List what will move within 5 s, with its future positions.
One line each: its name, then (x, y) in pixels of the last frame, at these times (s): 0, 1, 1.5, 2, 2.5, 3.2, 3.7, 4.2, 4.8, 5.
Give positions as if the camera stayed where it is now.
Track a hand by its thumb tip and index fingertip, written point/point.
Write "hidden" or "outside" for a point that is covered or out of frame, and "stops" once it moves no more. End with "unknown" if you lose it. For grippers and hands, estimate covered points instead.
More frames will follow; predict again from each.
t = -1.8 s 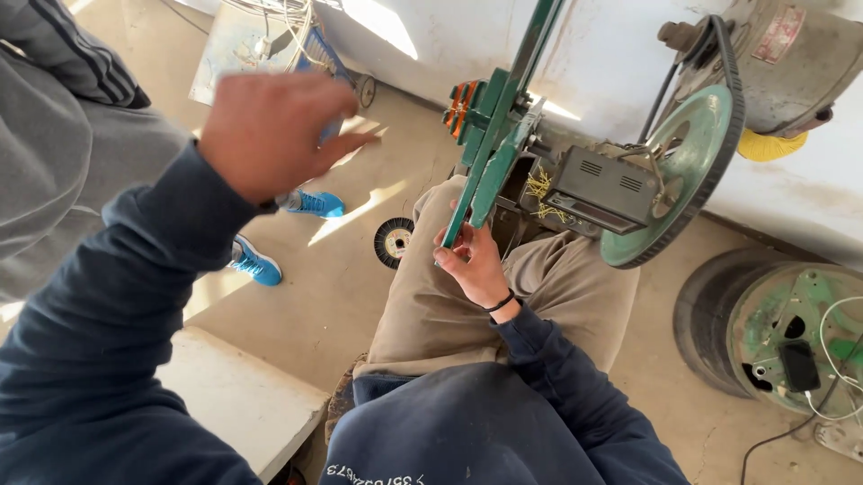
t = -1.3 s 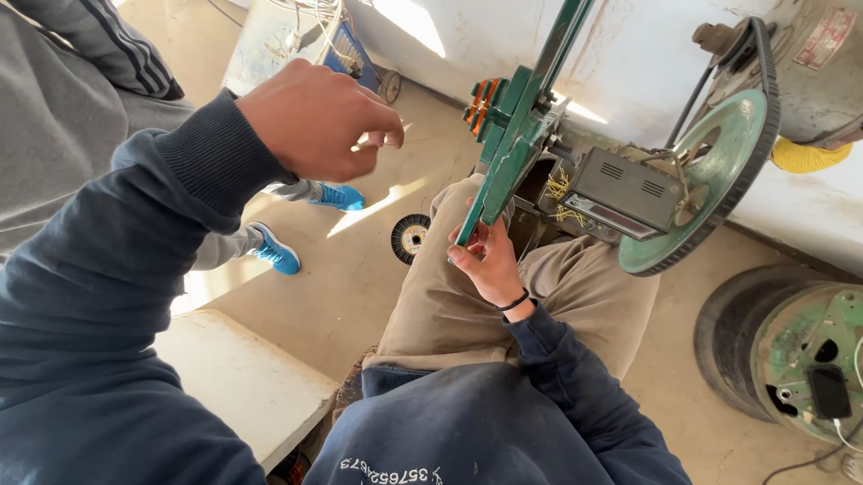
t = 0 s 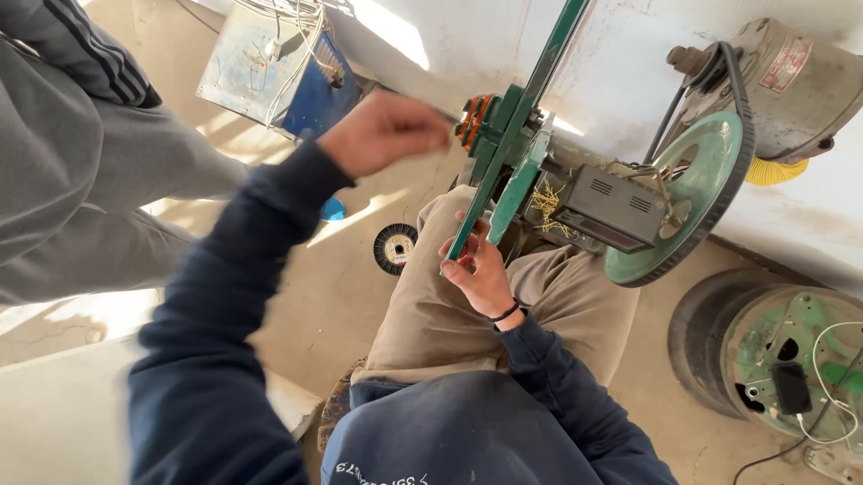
metal wrench: hidden hidden hidden hidden hidden (708, 253) (498, 289) (506, 236) (504, 234) (499, 230)
green winding arm assembly: (515, 139) (505, 147) (518, 148) (488, 153) (495, 155) (502, 138) (505, 143) (498, 141) stops
left hand: (430, 156)/(438, 153) (438, 144)/(453, 103) (434, 143)/(471, 127) (437, 165)/(443, 129) (449, 172)/(446, 113) (472, 230)/(465, 192) (462, 206)/(469, 175) (453, 213)/(477, 193) stops
right hand: (442, 267)/(446, 244) (444, 270)/(456, 216) (455, 272)/(463, 232) (620, 237)/(628, 228) (640, 193)/(636, 196) (697, 257)/(687, 242) (512, 274)/(493, 270) (511, 252)/(490, 243) (501, 241)/(485, 233) (497, 240)/(481, 230)

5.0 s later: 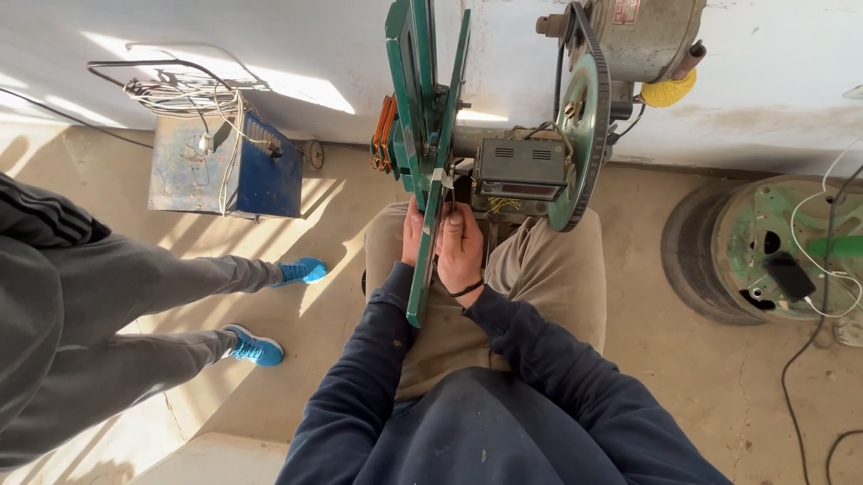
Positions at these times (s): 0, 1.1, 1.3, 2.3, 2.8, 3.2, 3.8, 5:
copper wire coil: (384, 133) (384, 133) (384, 133) (384, 133) (410, 130) (407, 131) (416, 134) (417, 137)
metal wrench: (452, 209) (472, 188) (463, 183) (468, 194) (558, 263) (574, 280) stops
green winding arm assembly: (427, 137) (420, 142) (424, 141) (423, 136) (456, 127) (451, 132) (458, 135) (458, 135)
left hand: (417, 211)/(430, 191) (413, 208)/(429, 212) (420, 213)/(430, 209) (387, 188)/(374, 160) (410, 166)/(392, 105) (405, 164)/(385, 112) (394, 146)/(409, 130) (398, 150)/(421, 137)
right hand: (452, 217)/(438, 216) (478, 193)/(460, 208) (473, 190)/(455, 207) (472, 195)/(477, 210) (550, 270)/(557, 273) (564, 281)/(574, 281) stops

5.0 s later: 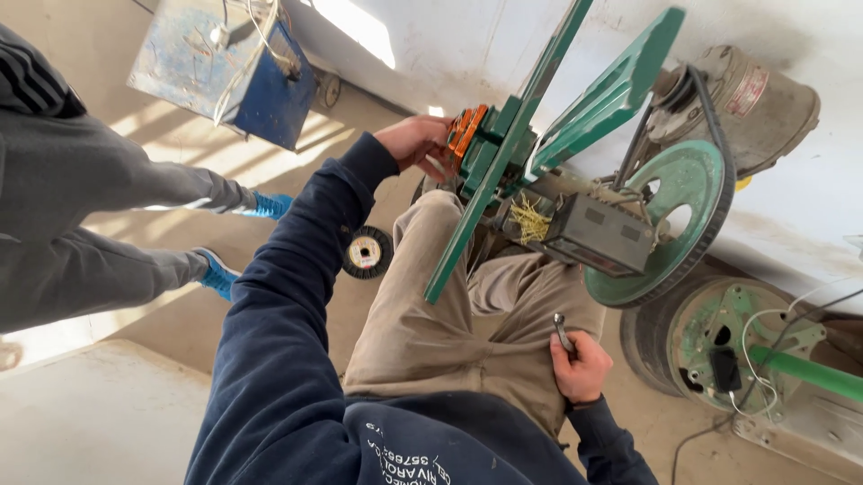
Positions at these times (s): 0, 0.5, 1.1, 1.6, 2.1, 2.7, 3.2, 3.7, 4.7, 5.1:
metal wrench: (565, 338) (755, 371) (476, 78) (469, 85) (464, 87) (465, 88) (462, 91) (450, 107) (444, 105) (442, 104)
left hand: (443, 140)/(469, 132) (421, 186)/(418, 168) (447, 188)/(455, 173) (442, 181)/(456, 173) (442, 177)/(457, 165) (440, 178)/(452, 179) (454, 161)/(429, 126) (462, 166)/(450, 135) (453, 160)/(443, 131) (450, 159)/(439, 127)
right hand: (555, 336)/(564, 338) (716, 301)/(708, 282) (490, 110)/(475, 86) (486, 112)/(479, 92) (485, 110)/(476, 93) (488, 109)/(484, 95) (481, 114)/(479, 89) (483, 126)/(471, 110) (473, 121)/(457, 104) (472, 121)/(456, 102)

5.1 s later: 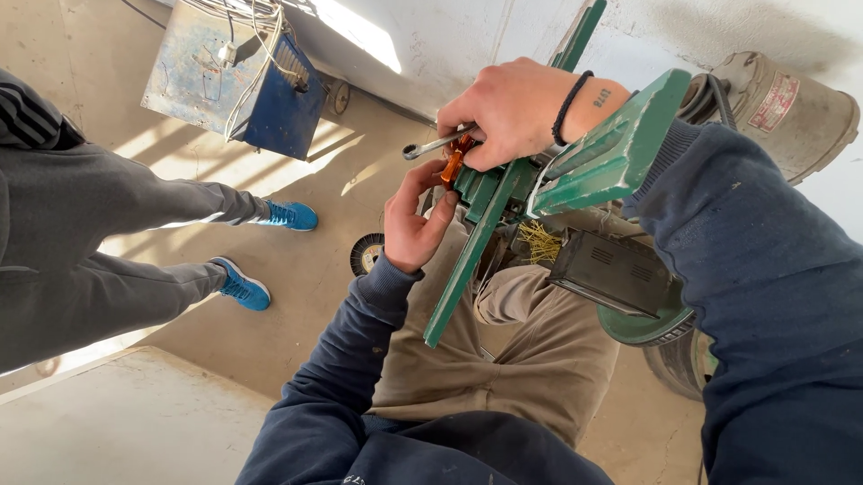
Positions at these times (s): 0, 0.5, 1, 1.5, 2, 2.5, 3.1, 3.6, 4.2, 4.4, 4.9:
copper wire coil: (456, 160) (456, 167) (456, 166) (458, 173) (466, 171) (459, 175) (460, 171) (457, 170) (444, 162) (424, 148) (343, 208)
metal wrench: (442, 141) (446, 147) (444, 145) (454, 133) (465, 129) (455, 131) (457, 130) (455, 130) (456, 127) (454, 118) (549, 301)
left hand: (454, 195)/(441, 161) (464, 203)/(456, 159) (458, 211)/(451, 172) (452, 207)/(453, 171) (452, 171)/(472, 152) (448, 167)/(474, 154) (445, 142)/(478, 166) (438, 143)/(475, 167) (433, 145)/(447, 145) (398, 125)/(412, 122) (352, 197)/(334, 175)
right hand: (474, 158)/(457, 137) (474, 160)/(463, 142) (472, 158)/(457, 140) (474, 156)/(463, 133) (476, 148)/(478, 124) (464, 152)/(472, 128) (467, 152)/(474, 124) (466, 151)/(471, 127) (472, 148)/(469, 120) (473, 146)/(470, 116) (696, 50)/(684, 55)

